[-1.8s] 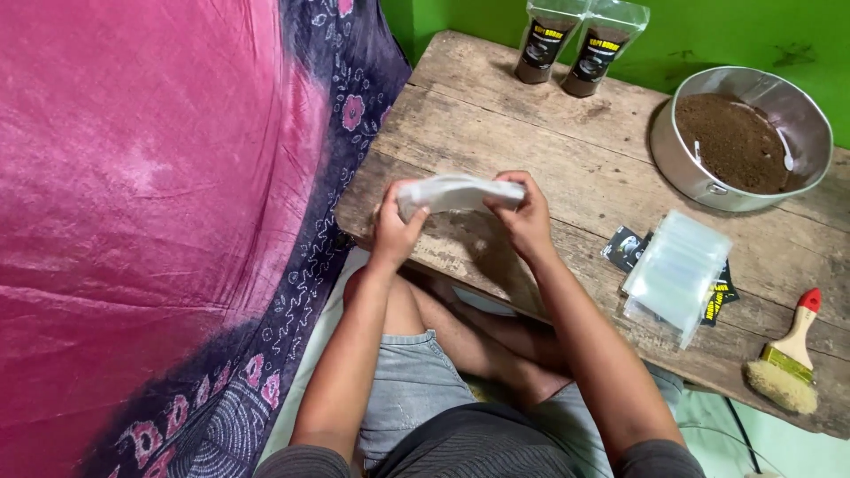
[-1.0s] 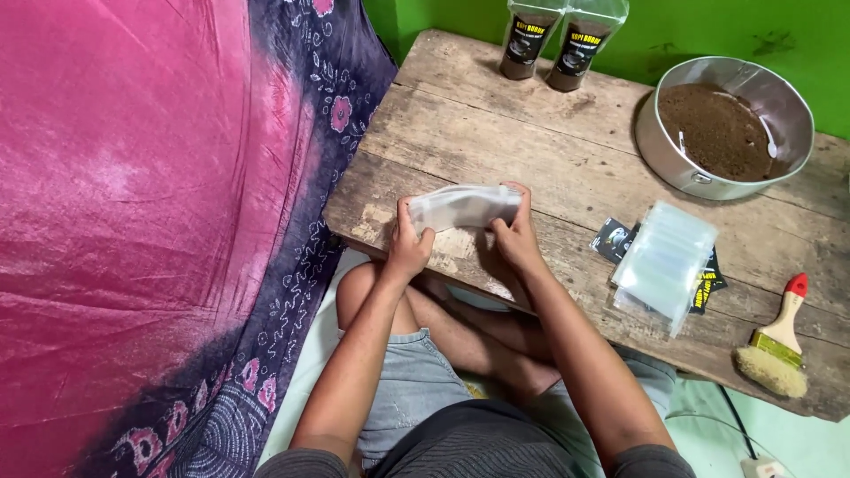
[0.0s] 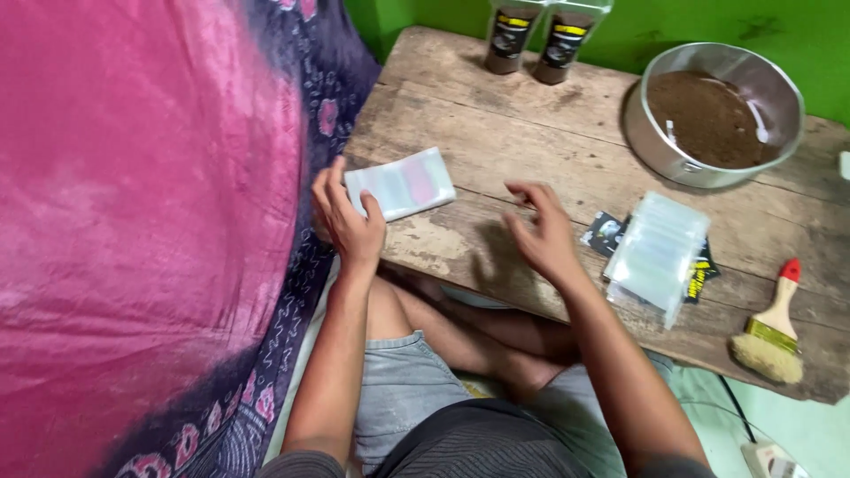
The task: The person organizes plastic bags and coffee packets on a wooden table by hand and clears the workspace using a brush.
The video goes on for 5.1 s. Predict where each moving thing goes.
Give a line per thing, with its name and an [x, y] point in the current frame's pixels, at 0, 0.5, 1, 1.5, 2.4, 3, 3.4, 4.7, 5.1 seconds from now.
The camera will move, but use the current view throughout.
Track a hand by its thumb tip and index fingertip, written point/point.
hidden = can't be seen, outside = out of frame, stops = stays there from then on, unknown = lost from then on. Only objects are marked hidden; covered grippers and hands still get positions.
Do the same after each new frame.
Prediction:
stack of clear zip pouches: [657, 252] [670, 261] [687, 248] [629, 291] [639, 319] [640, 320] [611, 310] [626, 325] [622, 320]
left hand: [366, 193]/[343, 156] [637, 252]/[619, 240] [656, 256]/[640, 229] [595, 272]/[585, 265] [519, 222]/[513, 221] [547, 249]/[544, 245] [578, 308]/[568, 276] [566, 280]/[545, 243] [522, 236]/[516, 233]
right hand: [506, 215]/[507, 186] [699, 289]/[703, 284] [679, 284]/[699, 274] [635, 302]/[617, 280] [617, 324]/[617, 291] [637, 329]/[603, 288] [598, 323]/[594, 312] [603, 325]/[594, 296] [603, 326]/[603, 285]

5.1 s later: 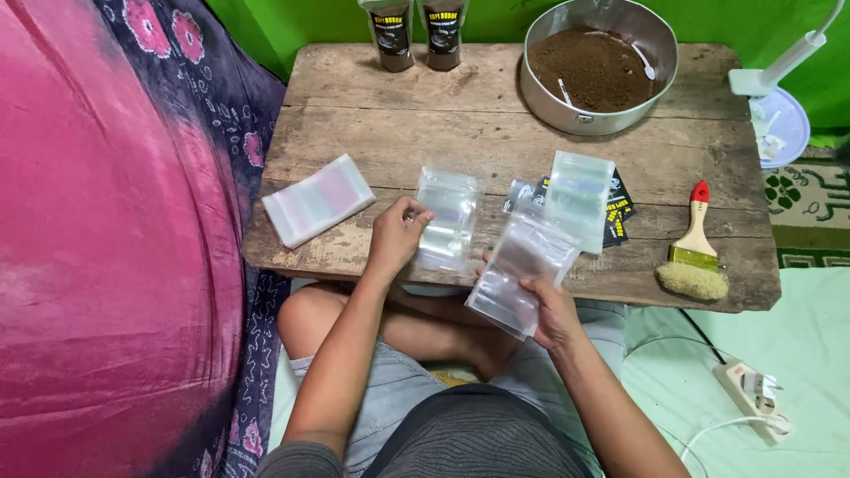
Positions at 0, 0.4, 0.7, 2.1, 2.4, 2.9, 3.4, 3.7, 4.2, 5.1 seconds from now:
stack of clear zip pouches: [525, 272] [511, 274] [519, 270] [442, 214] stops
left hand: [430, 218]/[426, 217] [490, 272]/[471, 258] [436, 216]/[427, 214] [432, 203]/[430, 207] [446, 216]/[428, 198] [409, 210]/[411, 212] [425, 238]/[405, 207] [402, 213]/[403, 214] [406, 210]/[403, 213] [432, 217]/[408, 186]
right hand: [518, 282]/[513, 245] [508, 288]/[502, 242] [520, 288]/[513, 236] [525, 263]/[520, 249] [512, 268]/[510, 265] [545, 251]/[545, 251] [533, 256]/[536, 258] [532, 255]/[535, 256] [528, 257]/[530, 257] [560, 249]/[561, 223]

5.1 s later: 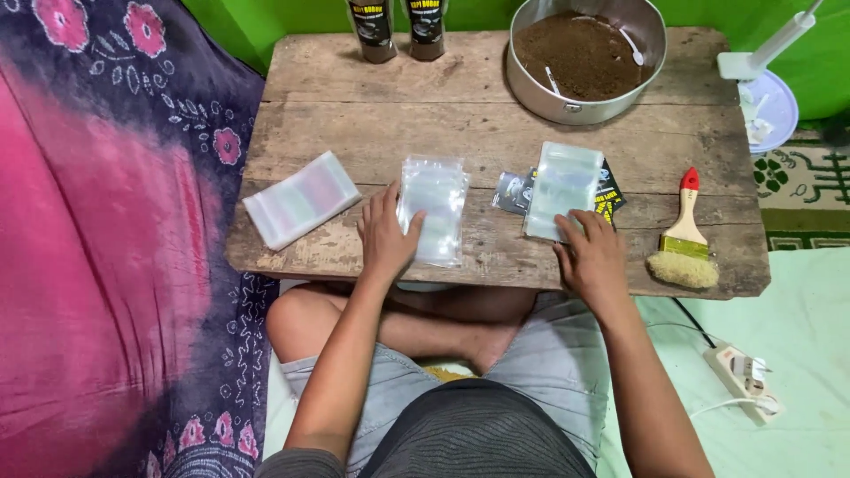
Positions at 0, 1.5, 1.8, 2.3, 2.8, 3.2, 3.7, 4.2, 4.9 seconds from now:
stack of clear zip pouches: [433, 210] [437, 212] [434, 217] [470, 214] [443, 233] [433, 227] [437, 218] [360, 197] [295, 192]
left hand: [423, 214]/[398, 183] [420, 211]/[395, 195] [431, 215]/[408, 201] [444, 213]/[441, 204] [412, 248]/[406, 220] [401, 240]/[394, 217] [401, 239]/[378, 218] [320, 222]/[287, 197] [275, 219]/[249, 202]
right hand: [555, 245]/[555, 217] [462, 226]/[473, 198] [448, 243]/[453, 222] [466, 219]/[519, 173] [459, 239]/[463, 225] [465, 237]/[465, 214] [463, 236]/[472, 208] [389, 195]/[395, 170] [361, 193]/[357, 158]

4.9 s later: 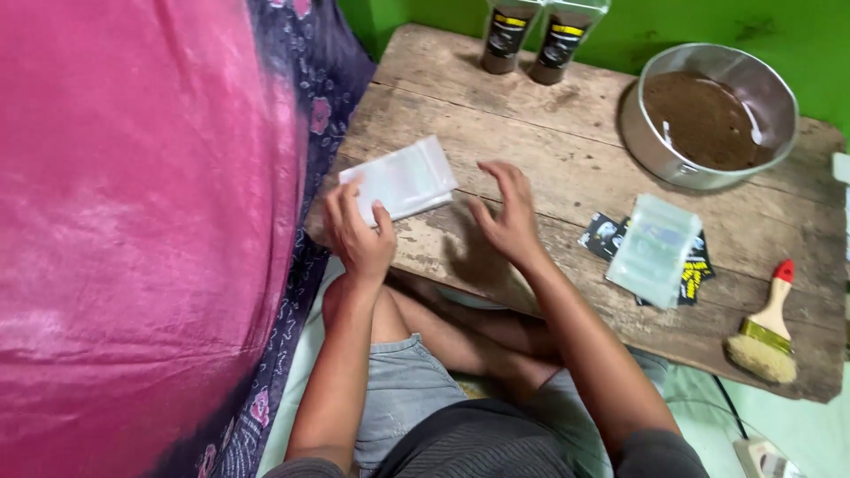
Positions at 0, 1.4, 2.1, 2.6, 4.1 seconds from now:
stack of clear zip pouches: [653, 250] [673, 268] [596, 325] [606, 313] [596, 316]
left hand: [381, 203]/[365, 181] [643, 284]/[635, 277] [588, 299]/[597, 292] [629, 308]/[615, 220] [590, 332]/[573, 280]
right hand: [468, 199]/[476, 164] [711, 309]/[703, 282] [594, 356]/[598, 282] [590, 330]/[592, 326] [598, 320]/[583, 304]

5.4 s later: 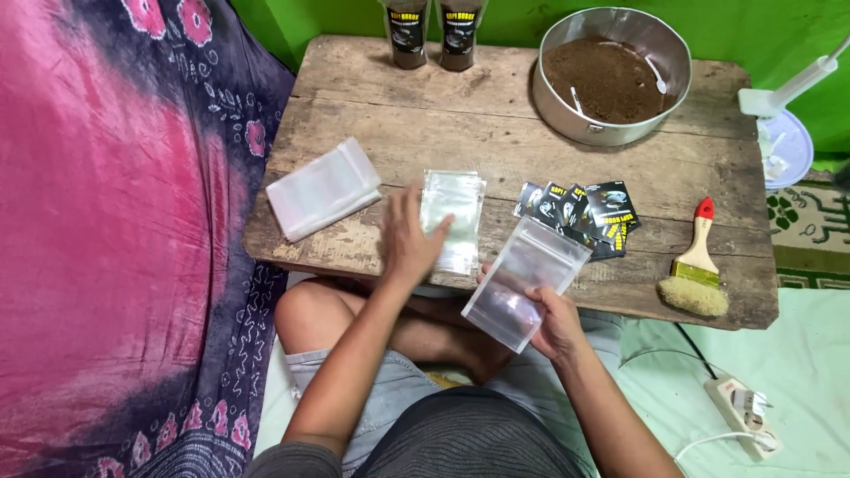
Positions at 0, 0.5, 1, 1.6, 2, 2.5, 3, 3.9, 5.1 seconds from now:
stack of clear zip pouches: [526, 283] [530, 274] [528, 274] [517, 270] [519, 275] [520, 274] [459, 215] [472, 211] [487, 224]
left hand: [454, 217]/[419, 181] [469, 224]/[464, 225] [508, 266]/[492, 241] [492, 252]/[472, 219] [463, 222]/[464, 226] [509, 256]/[501, 246] [444, 203]/[415, 171] [465, 208]/[456, 210] [451, 232]/[444, 209]
right hand: [528, 294]/[504, 260] [535, 285]/[525, 253] [529, 290]/[521, 240] [518, 285]/[517, 243] [529, 276]/[526, 247] [529, 273]/[528, 254] [516, 251]/[541, 225] [481, 224]/[511, 188] [516, 232]/[526, 217]

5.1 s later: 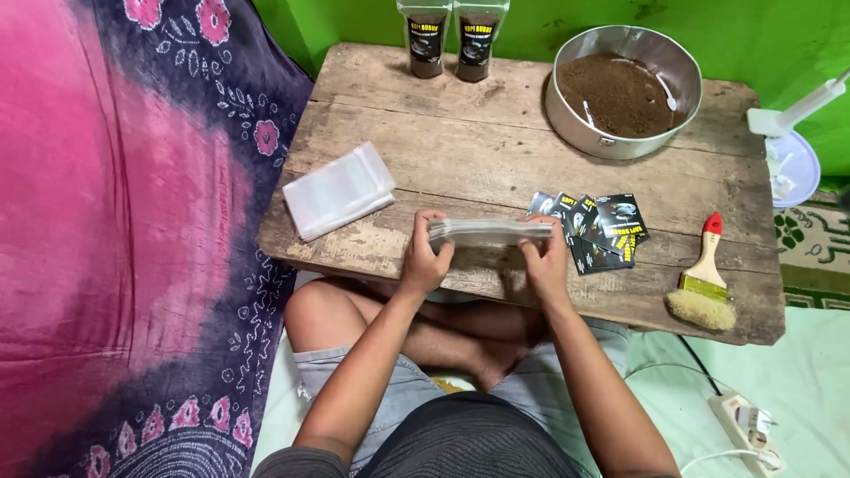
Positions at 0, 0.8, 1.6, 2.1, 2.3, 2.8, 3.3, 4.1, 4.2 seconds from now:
stack of clear plastic bags: [339, 193] [339, 193] [339, 193] [345, 188] [350, 192] [348, 193] [359, 196] [441, 228] [442, 229]
stack of clear zip pouches: [490, 231] [483, 236] [349, 192] [339, 184] [346, 188] [345, 190] [356, 196] [439, 227] [440, 228]
left hand: [455, 239]/[448, 216] [437, 242]/[432, 217] [318, 211]/[296, 198] [314, 207]/[293, 201] [319, 207]/[302, 204] [316, 210]/[305, 205] [334, 220]/[303, 190] [407, 249]/[393, 217] [410, 252]/[398, 222]
right hand: [518, 239]/[527, 225] [511, 248]/[527, 220] [376, 167]/[378, 132] [362, 162]/[380, 135] [365, 169]/[388, 152] [358, 182]/[376, 164] [383, 198]/[390, 163] [467, 251]/[470, 209] [476, 253]/[479, 209]

